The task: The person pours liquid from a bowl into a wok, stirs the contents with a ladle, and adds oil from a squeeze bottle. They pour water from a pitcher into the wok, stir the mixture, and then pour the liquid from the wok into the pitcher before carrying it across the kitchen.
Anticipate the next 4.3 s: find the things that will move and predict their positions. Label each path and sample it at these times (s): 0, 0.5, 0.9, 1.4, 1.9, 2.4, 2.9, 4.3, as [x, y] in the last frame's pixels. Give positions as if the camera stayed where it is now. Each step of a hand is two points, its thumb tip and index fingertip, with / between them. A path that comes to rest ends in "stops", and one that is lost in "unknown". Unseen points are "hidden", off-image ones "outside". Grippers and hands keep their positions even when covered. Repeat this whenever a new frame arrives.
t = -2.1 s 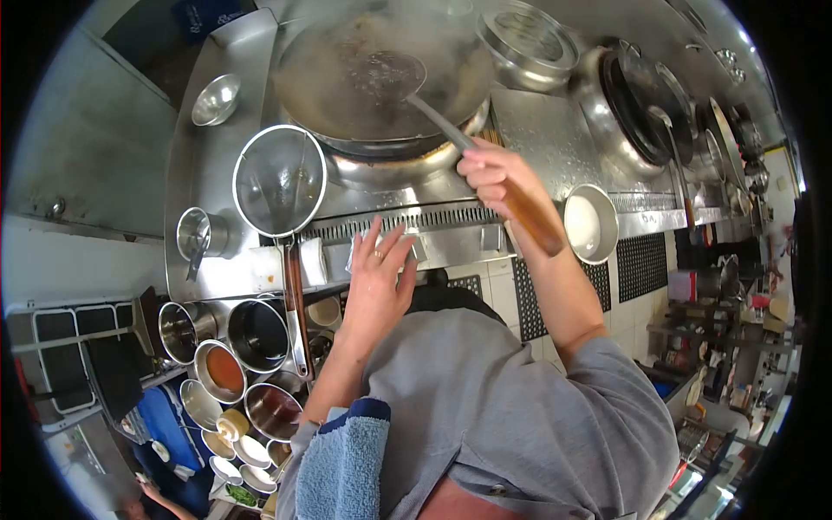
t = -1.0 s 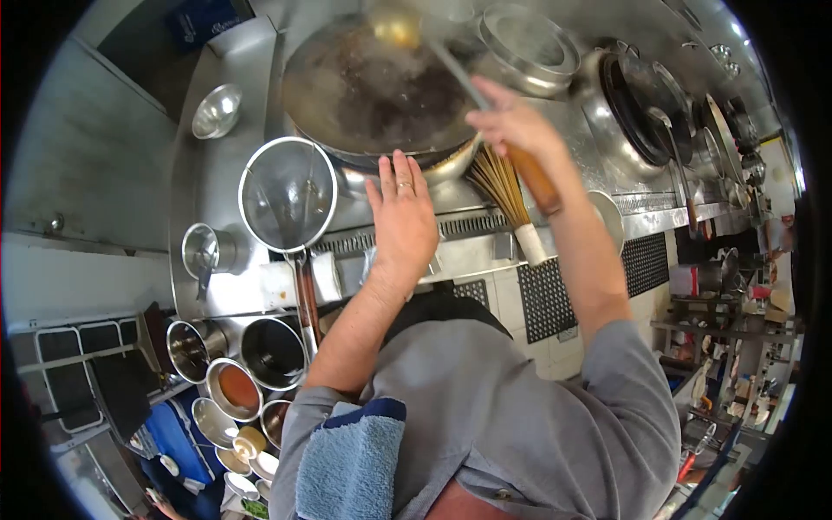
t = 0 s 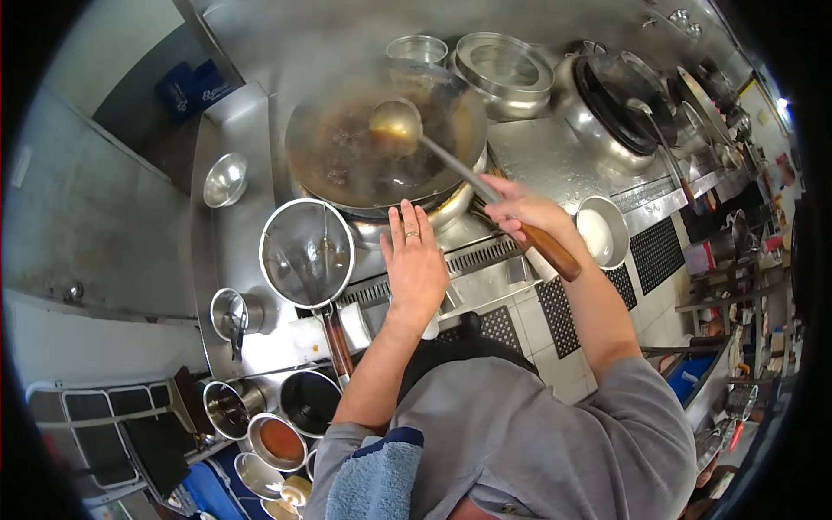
metal ladle with wooden handle: [471, 178] [474, 161] [476, 164] [457, 190] [553, 107] [513, 97] [480, 193] [493, 193]
left hand: [435, 250]/[414, 209] [443, 248]/[417, 208] [440, 247]/[415, 209] [436, 249]/[416, 212] [444, 254]/[422, 215] [445, 247]/[426, 209] [443, 253]/[426, 212] [470, 285]/[455, 248]
right hand: [485, 208]/[470, 176] [483, 194]/[474, 160] [504, 193]/[487, 166] [471, 186]/[469, 190] [589, 95]/[584, 104] [509, 117]/[503, 82] [507, 186]/[505, 191] [516, 186]/[520, 193]

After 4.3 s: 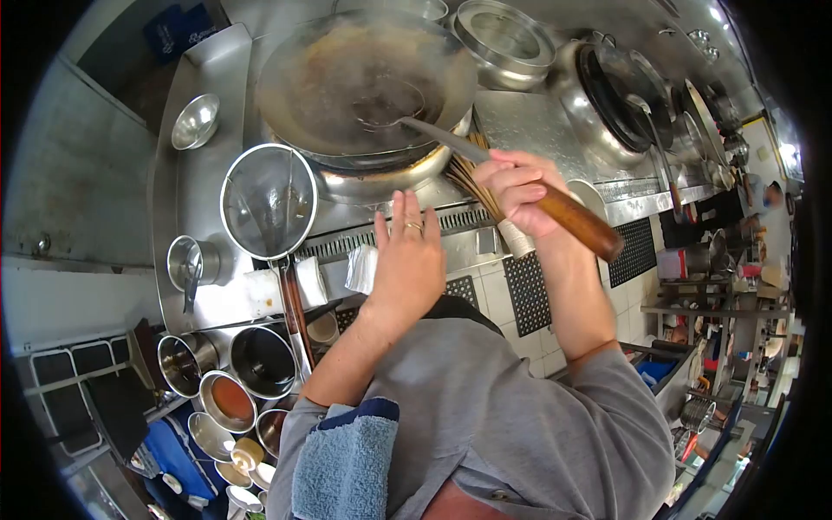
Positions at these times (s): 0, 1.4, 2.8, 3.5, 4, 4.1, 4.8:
metal ladle with wooden handle: [473, 152] [477, 157] [529, 113] [474, 78] [465, 147] [497, 136] [495, 63]
left hand: [436, 250]/[424, 208] [415, 209]/[400, 166] [432, 261]/[423, 208] [430, 244]/[420, 196] [425, 268]/[415, 218] [427, 276]/[419, 225] [495, 299]/[486, 289]
right hand: [501, 148]/[504, 156] [478, 192]/[464, 173] [559, 101]/[571, 117] [465, 100]/[472, 69] [496, 138]/[504, 149] [532, 126]/[540, 140] [490, 97]/[496, 52]

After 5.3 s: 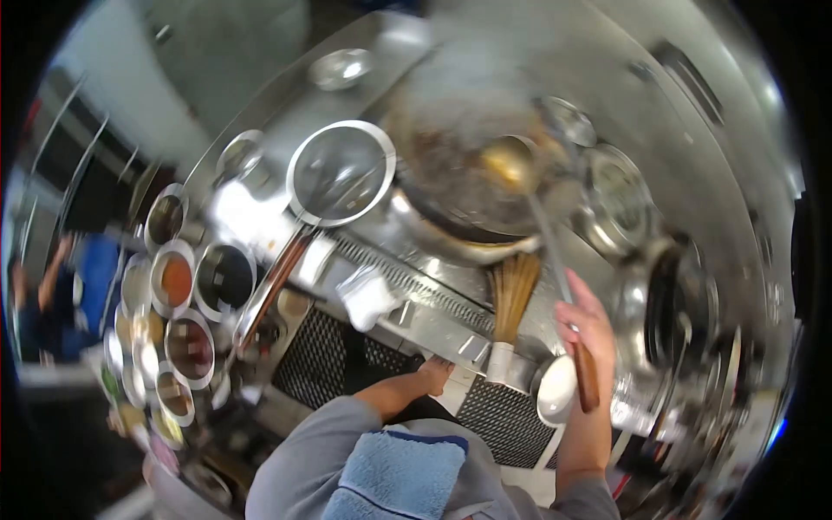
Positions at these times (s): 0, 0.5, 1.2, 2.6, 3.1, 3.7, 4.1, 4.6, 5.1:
metal ladle with wooden handle: [555, 260] [546, 227] [535, 214] [531, 222] [551, 291] [560, 213] [524, 225] stops
translucent plastic pitcher: outside outside outside [328, 485] [339, 408] [337, 247] [351, 132] [354, 200] [360, 270]
left hand: [439, 391]/[452, 364] [392, 381]/[389, 374] outside [312, 509]/[312, 501] [300, 425]/[285, 405] [272, 277]/[248, 254] [286, 183]/[261, 162] unknown
right hand: [559, 305]/[566, 269] [561, 246]/[548, 238] [561, 253]/[547, 219] [544, 257]/[537, 212] [576, 341]/[566, 286] [554, 257]/[564, 223] [521, 243]/[517, 230] unknown

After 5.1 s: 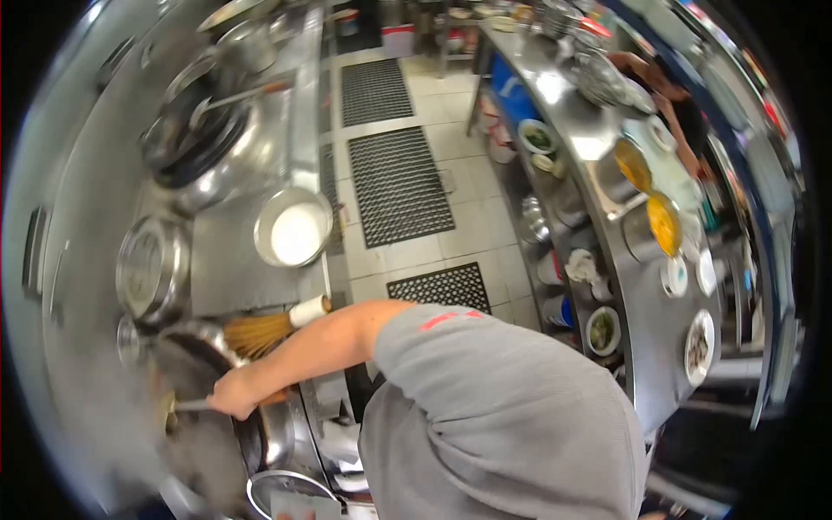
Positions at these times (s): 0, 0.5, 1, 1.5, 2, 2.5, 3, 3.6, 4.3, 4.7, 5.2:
metal ladle with wooden handle: [208, 404] [216, 403] [214, 414] [188, 446] [86, 387] [211, 430] [132, 421] [146, 394] [160, 399] [100, 375] [214, 424]
translucent plastic pitcher: [306, 507] outside outside outside outside outside outside outside outside stops
left hand: [313, 519]/outside [299, 502]/[302, 501] outside outside outside outside outside outside outside outside outside
right hand: [246, 412]/[233, 403] [245, 403]/[215, 392] [239, 424]/[229, 415] [177, 429]/[183, 433] [89, 399]/[85, 385] [218, 428]/[219, 427] [119, 405]/[123, 406] [164, 410]/[141, 380] [168, 395]/[163, 387] [117, 366]/[109, 349] [235, 423]/[224, 415]

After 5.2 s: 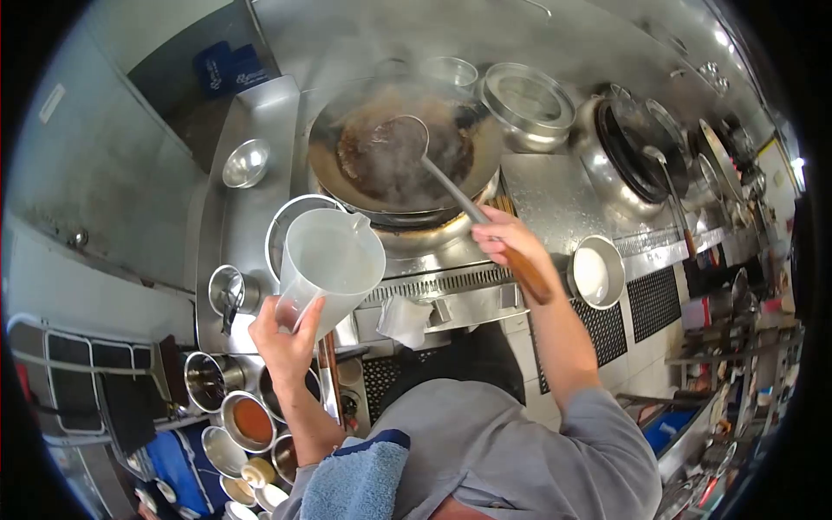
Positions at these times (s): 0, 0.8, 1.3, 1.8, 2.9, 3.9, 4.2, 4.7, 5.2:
metal ladle with wooden handle: [462, 199] [462, 193] [483, 203] [495, 198] [563, 143] [522, 180] [530, 205] [500, 226] [493, 188]
translucent plastic pitcher: [329, 268] [314, 269] [319, 272] [310, 271] [297, 251] [345, 224] [358, 216] [357, 210] [351, 213]
left hand: [318, 300]/[294, 311] [297, 304]/[277, 322] [297, 308]/[278, 316] [288, 304]/[276, 312] [277, 263]/[266, 281] [362, 203]/[340, 211] [374, 187]/[350, 195] [359, 186]/[337, 206] [344, 187]/[322, 204]
right hand: [477, 231]/[464, 209] [470, 224]/[465, 195] [493, 227]/[478, 214] [500, 227]/[489, 195] [556, 168]/[554, 125] [546, 173]/[550, 187] [555, 217]/[548, 215] [531, 290]/[503, 236] [487, 219]/[485, 200]

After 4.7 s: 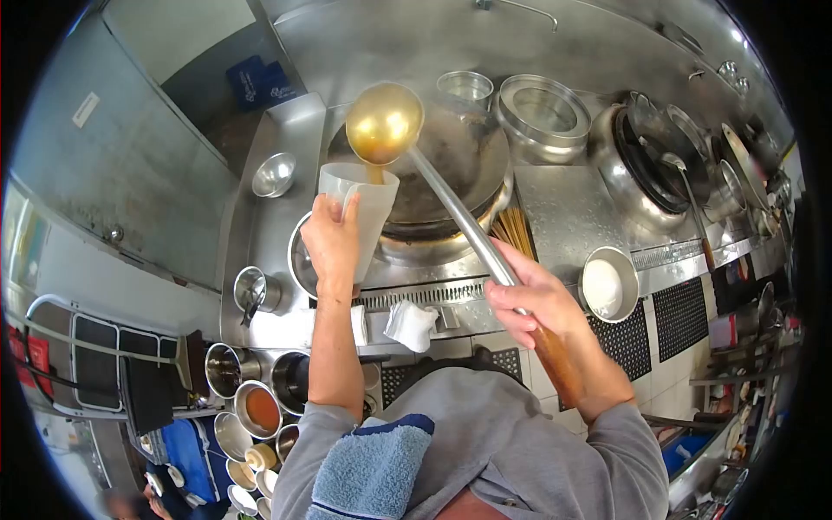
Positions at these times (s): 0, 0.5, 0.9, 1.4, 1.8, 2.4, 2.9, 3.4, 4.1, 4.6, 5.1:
metal ladle with wooden handle: [471, 231] [490, 198] [481, 204] [470, 217] [448, 242] [479, 204] [478, 191] [447, 243] [485, 187] [459, 196] [439, 230]
translucent plastic pitcher: [355, 218] [349, 221] [348, 235] [348, 235] [344, 239] [343, 229] [342, 233] [343, 232] [334, 227] [334, 235] [334, 236]
left hand: [356, 197]/[338, 215] [343, 197]/[325, 213] [347, 208]/[326, 217] [350, 203]/[328, 214] [342, 206]/[322, 223] [336, 205]/[318, 218] [338, 206]/[319, 218] [338, 203]/[319, 222] [325, 204]/[311, 219] [326, 212]/[310, 226] [327, 211]/[311, 225]
right hand: [496, 292]/[478, 242] [482, 228]/[482, 210] [504, 204]/[492, 209] [502, 227]/[469, 213] [478, 317]/[467, 256] [474, 234]/[472, 215] [500, 187]/[510, 196] [465, 288]/[447, 243] [478, 216]/[478, 193] [483, 193]/[485, 202] [466, 272]/[444, 230]

